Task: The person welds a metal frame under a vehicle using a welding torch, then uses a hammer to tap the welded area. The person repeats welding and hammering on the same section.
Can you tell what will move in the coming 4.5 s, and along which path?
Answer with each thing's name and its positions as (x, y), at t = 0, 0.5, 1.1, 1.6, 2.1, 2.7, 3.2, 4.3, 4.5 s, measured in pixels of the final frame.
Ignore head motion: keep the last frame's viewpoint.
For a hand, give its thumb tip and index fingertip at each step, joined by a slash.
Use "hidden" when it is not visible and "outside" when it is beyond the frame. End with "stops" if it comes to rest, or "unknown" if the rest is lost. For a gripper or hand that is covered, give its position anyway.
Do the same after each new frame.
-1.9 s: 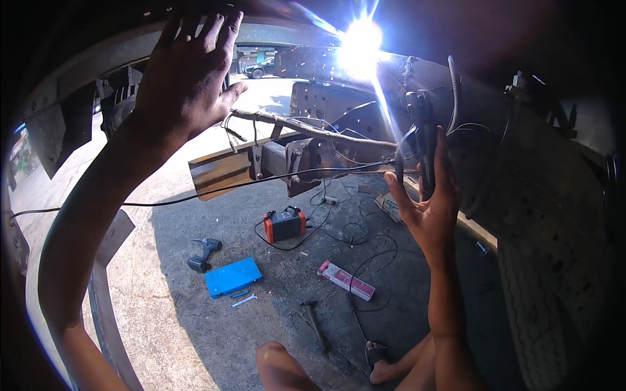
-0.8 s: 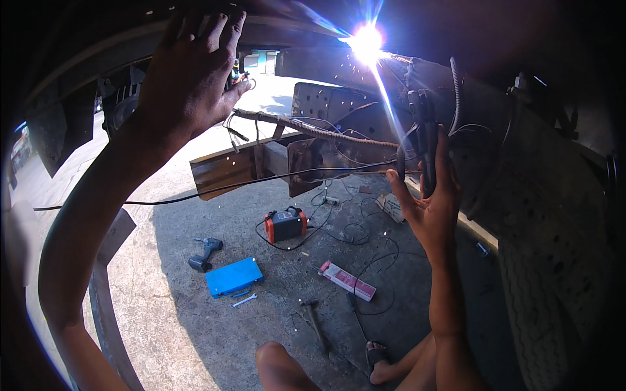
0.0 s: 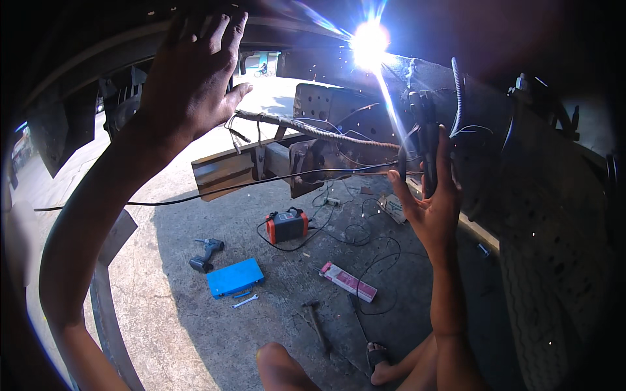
black welding electrode holder with rod: (424, 137) (425, 133) (425, 133) (425, 133) (425, 132) (424, 131) (414, 145) (425, 134) (425, 132)
left hand: (228, 80)/(240, 14) (228, 77)/(242, 11) (227, 78)/(239, 11) (227, 78)/(241, 9) (228, 78)/(242, 9) (228, 79)/(241, 10) (237, 74)/(250, 5) stops

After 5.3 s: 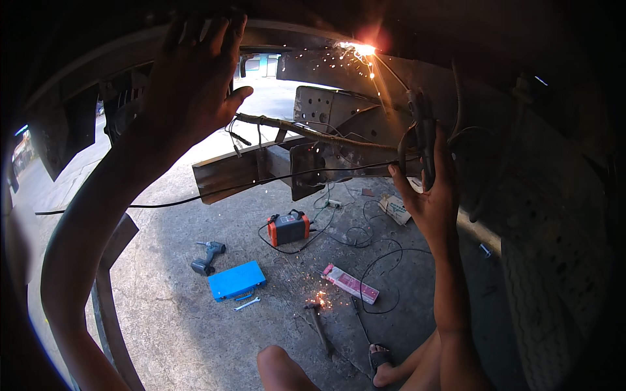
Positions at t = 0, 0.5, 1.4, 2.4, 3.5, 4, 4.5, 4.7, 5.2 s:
left hand: (232, 84)/(243, 13) (236, 74)/(250, 12) (233, 83)/(245, 12) (233, 84)/(247, 15) (241, 74)/(255, 10) (239, 84)/(251, 17) (236, 81)/(249, 16) (239, 76)/(253, 14) (242, 73)/(255, 13)

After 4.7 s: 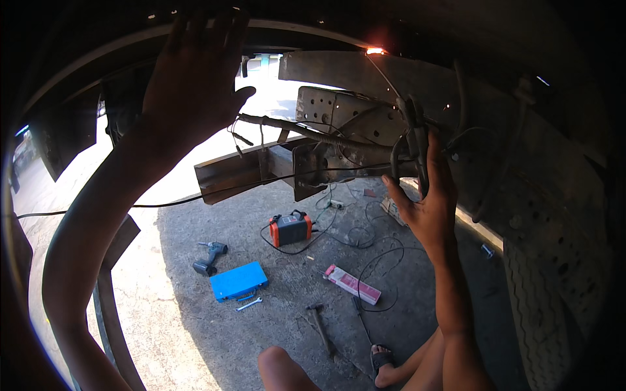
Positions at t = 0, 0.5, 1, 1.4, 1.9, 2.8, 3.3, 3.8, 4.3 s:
black welding electrode holder with rod: (416, 142) (414, 139) (428, 158) (433, 285) (387, 322) (423, 310) hidden hidden hidden
left hand: (235, 75)/(246, 12) (237, 72)/(248, 10) (237, 71)/(251, 12) (245, 56)/(228, 13) unknown
right hand: (391, 176)/(432, 128) (389, 175)/(429, 126) (397, 190)/(448, 144) (406, 313)/(459, 278) (402, 334)/(395, 334) (330, 349)/(328, 352) (330, 326)/(335, 327) (341, 323)/(354, 309) (339, 330)/(348, 319)

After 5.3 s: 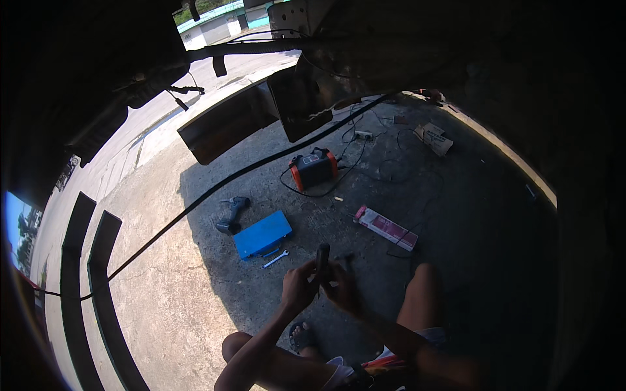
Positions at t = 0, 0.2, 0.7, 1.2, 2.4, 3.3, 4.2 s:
ball-peen hammer: (349, 271) (349, 271) (350, 277) hidden (563, 232) (543, 195) (575, 176)
large black-handled screwdriver: (323, 260) (304, 258) (278, 267) (479, 222) outside outside outside
left hand: (320, 274)/(321, 263) (306, 269)/(302, 257) (291, 274)/(287, 262) (487, 289)/(500, 236) unknown
right hand: (319, 280)/(323, 263) (337, 278)/(347, 266) (350, 295)/(359, 292) (376, 293)/(377, 291) (547, 260)/(550, 194) (520, 203)/(525, 160) (590, 158)/(558, 124)

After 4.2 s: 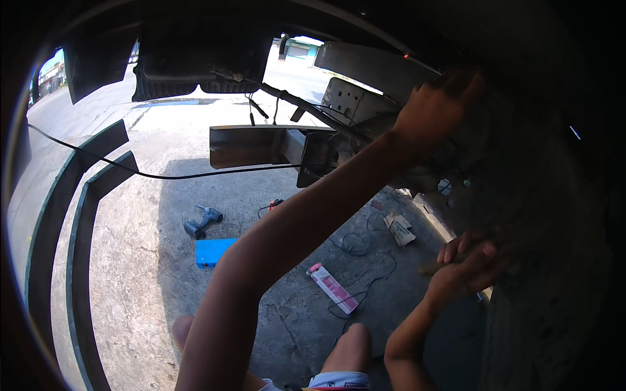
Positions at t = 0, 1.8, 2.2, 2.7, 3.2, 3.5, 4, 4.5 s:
ball-peen hammer: (489, 252) (460, 212) (476, 261) (493, 285) (482, 229) (490, 260) (492, 227) (491, 261)
large black-handled screwdriver: (460, 84) (420, 87) (460, 110) (479, 99) (476, 102) (476, 99) (478, 96) (450, 103)
left hand: (456, 103)/(478, 77) (426, 114)/(444, 83) (448, 134)/(479, 114) (485, 131)/(504, 101) (458, 123)/(494, 100) (462, 118)/(496, 98) (470, 118)/(495, 100) (446, 134)/(465, 101)
right hand: (494, 238)/(486, 224) (448, 227)/(450, 218) (462, 263)/(461, 248) (490, 279)/(490, 259) (466, 232)/(468, 223) (485, 253)/(479, 241) (481, 224)/(476, 222) (485, 256)/(478, 245)

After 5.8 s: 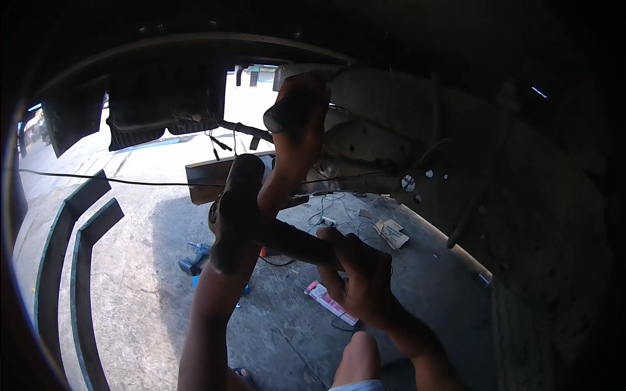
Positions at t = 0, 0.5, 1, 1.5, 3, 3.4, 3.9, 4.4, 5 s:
ball-peen hammer: (284, 238) (255, 233) (234, 210) (217, 187) (241, 228) (219, 229) (221, 216) (232, 180) (241, 219)
large black-handled screwdriver: (291, 106) (282, 102) (279, 95) (272, 92) (260, 90) (270, 87) (269, 88) (270, 91) (274, 91)
left hand: (324, 97)/(319, 86) (315, 96)/(309, 82) (312, 88)/(307, 77) (311, 83)/(304, 75) (302, 82)/(293, 75) (310, 82)/(304, 73) (309, 80)/(305, 75) (312, 83)/(305, 76) (315, 82)/(307, 74)
right hand: (315, 259)/(321, 226) (289, 274)/(293, 246) (268, 254)/(273, 214) (242, 250)/(252, 193) (278, 275)/(279, 233) (264, 266)/(266, 215) (266, 249)/(261, 206) (259, 232)/(267, 179) (279, 267)/(284, 217)

